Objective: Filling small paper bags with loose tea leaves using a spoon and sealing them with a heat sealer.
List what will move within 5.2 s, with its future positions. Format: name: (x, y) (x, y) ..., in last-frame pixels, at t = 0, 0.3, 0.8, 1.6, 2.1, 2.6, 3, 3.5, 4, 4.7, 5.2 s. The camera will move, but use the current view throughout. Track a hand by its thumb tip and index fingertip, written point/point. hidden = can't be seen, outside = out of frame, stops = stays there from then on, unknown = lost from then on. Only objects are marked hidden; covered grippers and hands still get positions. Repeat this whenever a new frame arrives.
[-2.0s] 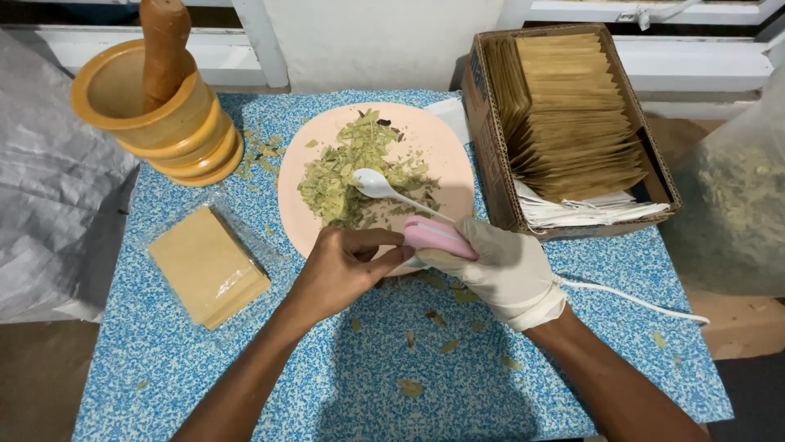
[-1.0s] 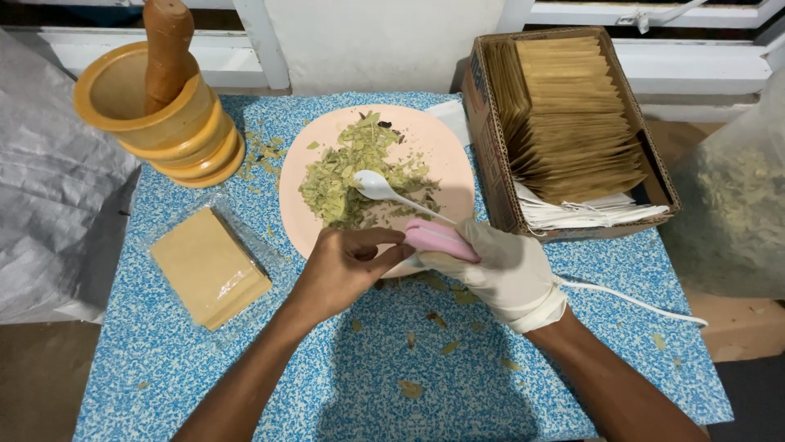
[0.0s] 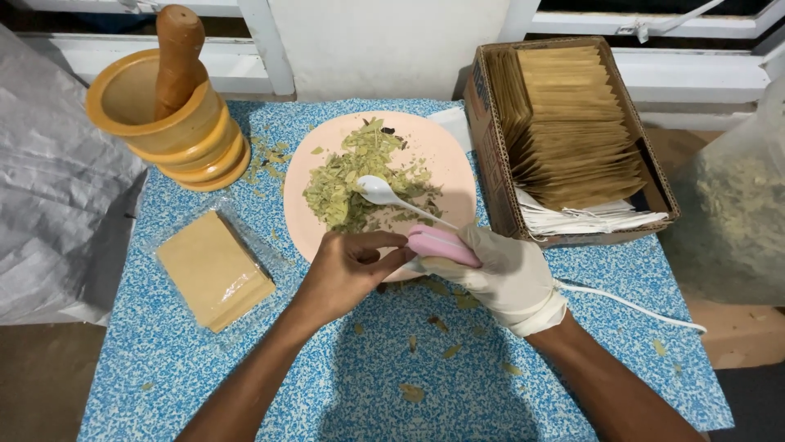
pink heat sealer: (453, 248) (452, 247) (452, 247) (453, 248) (451, 247) (544, 290) (604, 300) (608, 301) (634, 311) stops
white filled tea bag: (415, 268) (414, 267) (414, 266) (415, 267) (415, 267) (426, 242) (426, 244) (427, 243) (426, 238) (422, 222) (415, 239)
left hand: (411, 255)/(411, 246) (409, 255)/(411, 246) (410, 256)/(412, 247) (409, 255)/(411, 245) (408, 255)/(404, 252) (410, 253)/(405, 243) (409, 255)/(406, 245) (410, 254)/(406, 246) (405, 244)/(405, 237) (422, 248)/(377, 188) (413, 259)/(410, 254)
right hand: (431, 259)/(464, 264) (430, 262)/(463, 264) (432, 258)/(462, 260) (431, 259)/(462, 259) (430, 256)/(454, 255) (513, 313)/(533, 249) (565, 307)/(564, 247) (579, 312)/(607, 256) (503, 302)/(504, 251) (404, 237)/(410, 218) (414, 245)/(416, 241)

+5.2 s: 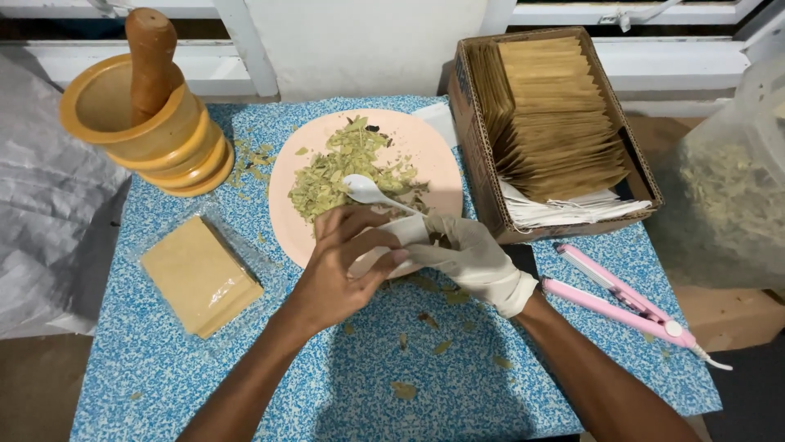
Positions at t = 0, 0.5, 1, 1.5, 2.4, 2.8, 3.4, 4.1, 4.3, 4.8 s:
white filled tea bag: (402, 236) (396, 237) (330, 185) (324, 183) (333, 191) (335, 191) (347, 191) (378, 222) (381, 221) (381, 228)
brown paper envelope: hidden hidden hidden hidden hidden hidden (344, 279) (400, 273) (399, 278) (395, 282)
left hand: (401, 255)/(398, 251) (395, 248)/(395, 247) (331, 198)/(334, 199) (337, 210)/(335, 193) (343, 211)/(347, 201) (341, 215)/(348, 203) (350, 212)/(362, 227) (375, 233)/(377, 241) (381, 233)/(381, 242) (382, 244)/(380, 245)
right hand: (401, 242)/(403, 237) (410, 252)/(407, 241) (367, 269)/(366, 260) (281, 307)/(260, 304) (254, 290)/(247, 303) (265, 286)/(267, 305) (381, 275)/(368, 275) (419, 236)/(410, 232) (414, 238)/(408, 237) (406, 243)/(401, 240)

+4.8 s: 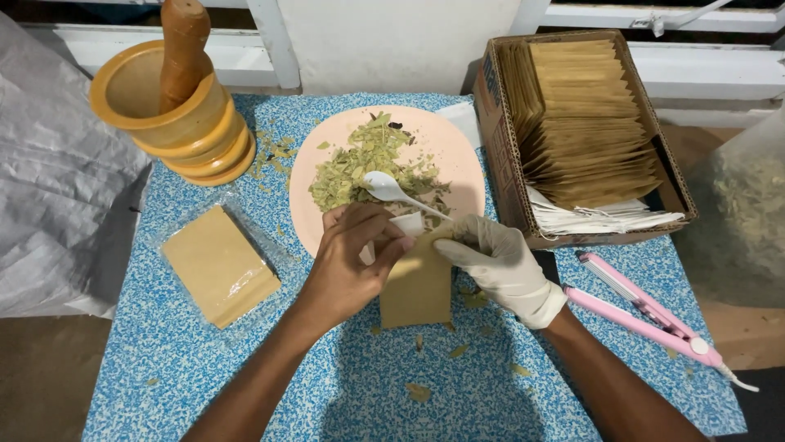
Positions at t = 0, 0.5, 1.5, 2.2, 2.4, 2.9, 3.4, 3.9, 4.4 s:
white filled tea bag: (404, 227) (406, 229) (330, 178) (372, 201) (378, 204) (378, 206) (360, 197) (341, 186) (338, 201)
brown paper envelope: (416, 282) (415, 278) (428, 205) (398, 201) (401, 203) (399, 199) (394, 205) (409, 189) (407, 196)
left hand: (404, 244)/(402, 244) (407, 247)/(401, 248) (345, 190)/(336, 197) (420, 235)/(377, 224) (422, 236)/(389, 225) (400, 230)/(388, 230) (397, 230)/(396, 240) (363, 204)/(356, 201) (361, 199)/(361, 207)
right hand: (430, 244)/(424, 240) (440, 244)/(426, 238) (483, 194)/(473, 195) (413, 230)/(417, 226) (428, 228)/(424, 218) (425, 228)/(421, 218) (412, 221)/(408, 223) (462, 208)/(450, 200) (449, 209)/(457, 196)

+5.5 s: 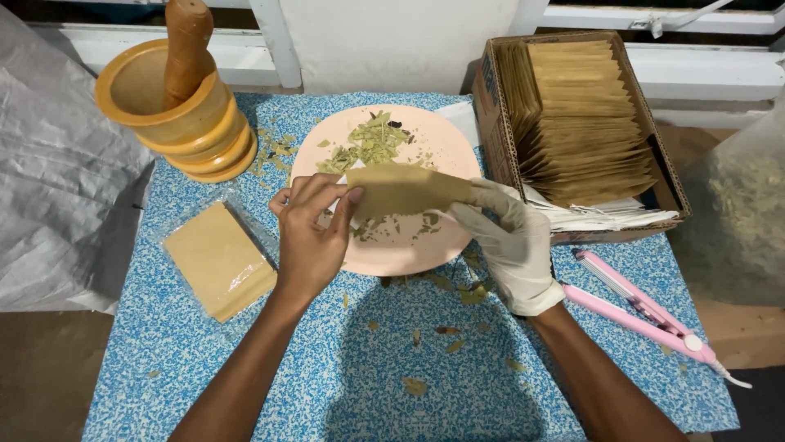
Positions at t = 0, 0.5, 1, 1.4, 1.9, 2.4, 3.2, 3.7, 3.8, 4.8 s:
white filled tea bag: (347, 179) (356, 179) (356, 177) (356, 179) (353, 177) (359, 181) (362, 184) (362, 186) (364, 185) (353, 192)
brown paper envelope: (408, 192) (414, 197) (416, 200) (415, 199) (417, 210) (422, 207) (420, 217) (419, 218) (423, 215) (424, 203)
left hand: (356, 190)/(362, 199) (360, 198)/(369, 202) (361, 195)/(368, 201) (361, 196)/(366, 201) (352, 191)/(359, 191) (361, 195)/(367, 194) (367, 200)/(370, 198) (370, 200)/(373, 202) (368, 201)/(371, 201) (376, 206)/(375, 205)
right hand: (448, 206)/(454, 190) (442, 206)/(445, 191) (457, 203)/(455, 194) (459, 201)/(442, 196) (453, 214)/(437, 209) (452, 224)/(442, 227) (464, 231)/(450, 247) (454, 243)/(443, 238) (454, 244)/(441, 237) (467, 232)/(445, 236)

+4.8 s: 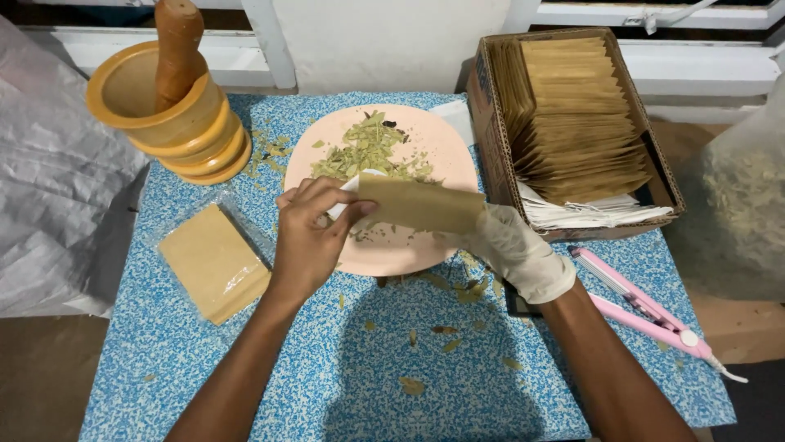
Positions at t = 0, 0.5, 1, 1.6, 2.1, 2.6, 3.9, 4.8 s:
white filled tea bag: (347, 194) (347, 194) (350, 198) (351, 179) (353, 181) (354, 190) (344, 164) (416, 217)
brown paper envelope: (418, 204) (421, 199) (426, 193) (416, 211) (416, 213) (420, 212) (407, 228) (395, 256)
left hand: (370, 207)/(369, 206) (367, 207)/(368, 210) (364, 212)/(368, 213) (356, 200)/(360, 196) (358, 201)/(361, 199) (364, 209)/(368, 207) (373, 201)/(356, 159) (431, 297)/(417, 231)
right hand: (462, 232)/(440, 236) (466, 232)/(446, 234) (477, 250)/(460, 249) (476, 257)/(459, 254) (474, 260)/(456, 256) (474, 266)/(454, 260) (470, 269)/(448, 260) (466, 264)/(442, 254)

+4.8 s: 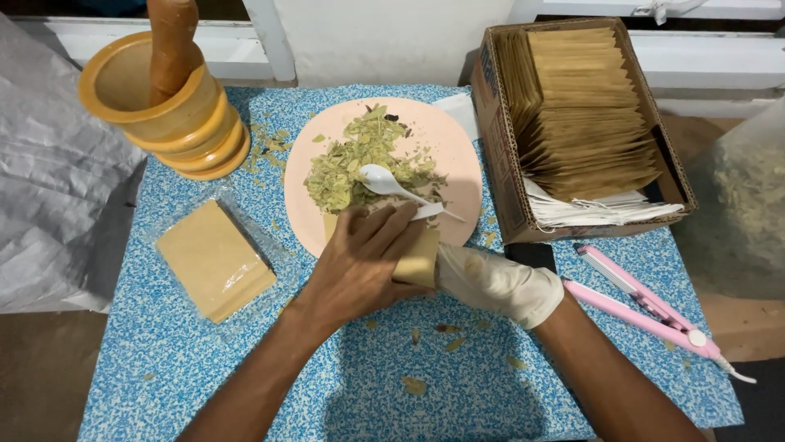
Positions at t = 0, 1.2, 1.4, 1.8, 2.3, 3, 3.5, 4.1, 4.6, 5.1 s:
white filled tea bag: (421, 212) (406, 198) (402, 196) (427, 218) (475, 182) (450, 216) (446, 218) (444, 219) stops
brown paper envelope: (399, 252) (380, 238) (377, 237) (402, 256) (388, 237) (378, 228) (377, 226) (379, 226) (381, 227) (385, 229)
left hand: (436, 294)/(422, 227) (426, 268)/(405, 208) (425, 266)/(400, 207) (447, 297)/(431, 231) (441, 271)/(406, 199) (432, 257)/(382, 192) (426, 256)/(376, 189) (422, 256)/(377, 188) (424, 258)/(384, 191) (428, 260)/(391, 192)
right hand: (470, 260)/(446, 250) (449, 263)/(407, 244) (445, 248)/(415, 239) (425, 232)/(431, 181) (473, 203)/(486, 182) (420, 236)/(425, 197) (401, 232)/(410, 198) (410, 237)/(416, 205) (412, 239)/(418, 206) (417, 241)/(429, 207)

